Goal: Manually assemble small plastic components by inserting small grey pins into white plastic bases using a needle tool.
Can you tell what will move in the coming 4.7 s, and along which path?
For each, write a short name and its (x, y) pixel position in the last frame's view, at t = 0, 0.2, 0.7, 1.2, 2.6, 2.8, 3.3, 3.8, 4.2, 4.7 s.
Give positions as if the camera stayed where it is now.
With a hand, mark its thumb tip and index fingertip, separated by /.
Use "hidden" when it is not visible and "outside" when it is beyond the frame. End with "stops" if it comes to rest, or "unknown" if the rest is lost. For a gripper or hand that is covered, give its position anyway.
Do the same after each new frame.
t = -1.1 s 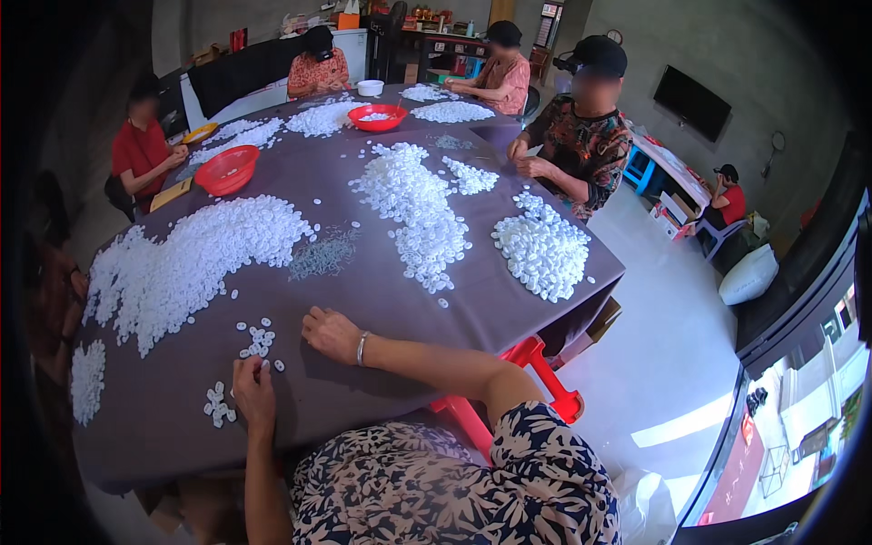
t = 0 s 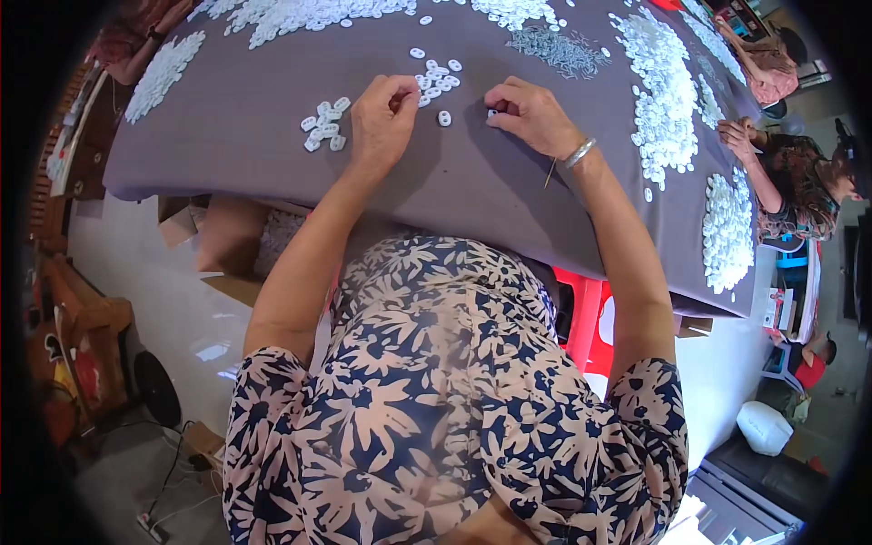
small white oval plastic base: (444, 119) (444, 119) (469, 119) (462, 117) (474, 131) (475, 132) (464, 113) (469, 115) (468, 118) (459, 113)
small grey pin: hidden hidden hidden hidden hidden (544, 54) (481, 94) (469, 110) (466, 113) hidden
left hand: (415, 94)/(414, 87) (427, 98)/(426, 92) (465, 123)/(466, 102) (455, 113)/(458, 112) (469, 131)/(473, 127) (471, 133)/(473, 121) (462, 116)/(455, 92) (464, 119)/(458, 92) (463, 121)/(454, 91) (457, 115)/(443, 90)
right hand: (495, 113)/(495, 102) (495, 115)/(497, 105) (472, 104)/(467, 107) (472, 113)/(466, 112) (557, 66)/(559, 62) (544, 61)/(543, 59) (484, 82)/(479, 84) (468, 97)/(465, 101) (464, 104)/(463, 108) (458, 98)/(461, 105)

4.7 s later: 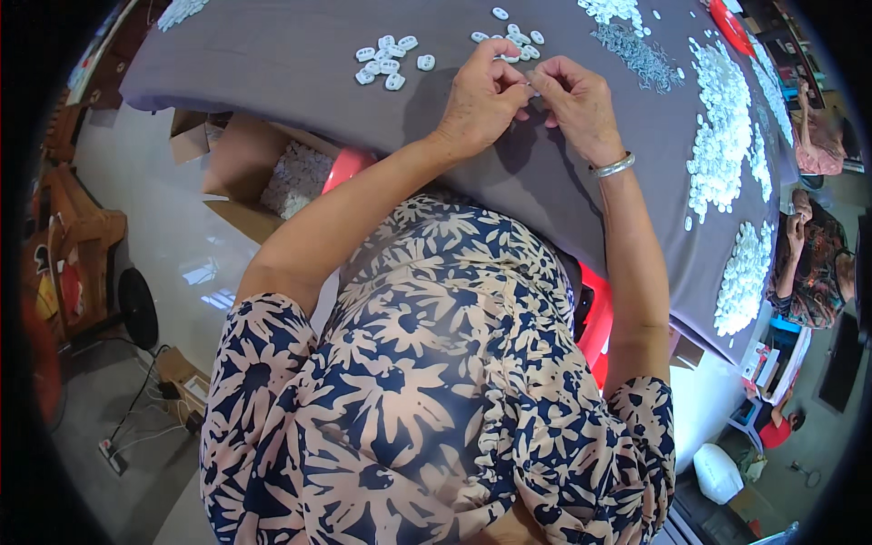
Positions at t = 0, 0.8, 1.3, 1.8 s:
small white oval plastic base: (530, 87) (517, 88) (521, 85) (547, 96)
left hand: (528, 89)/(518, 59) (492, 40)/(483, 7) (491, 41)/(482, 12) (496, 45)/(490, 18)
right hand: (534, 72)/(533, 80) (522, 80)/(528, 72) (524, 88)/(528, 76) (558, 90)/(562, 85)

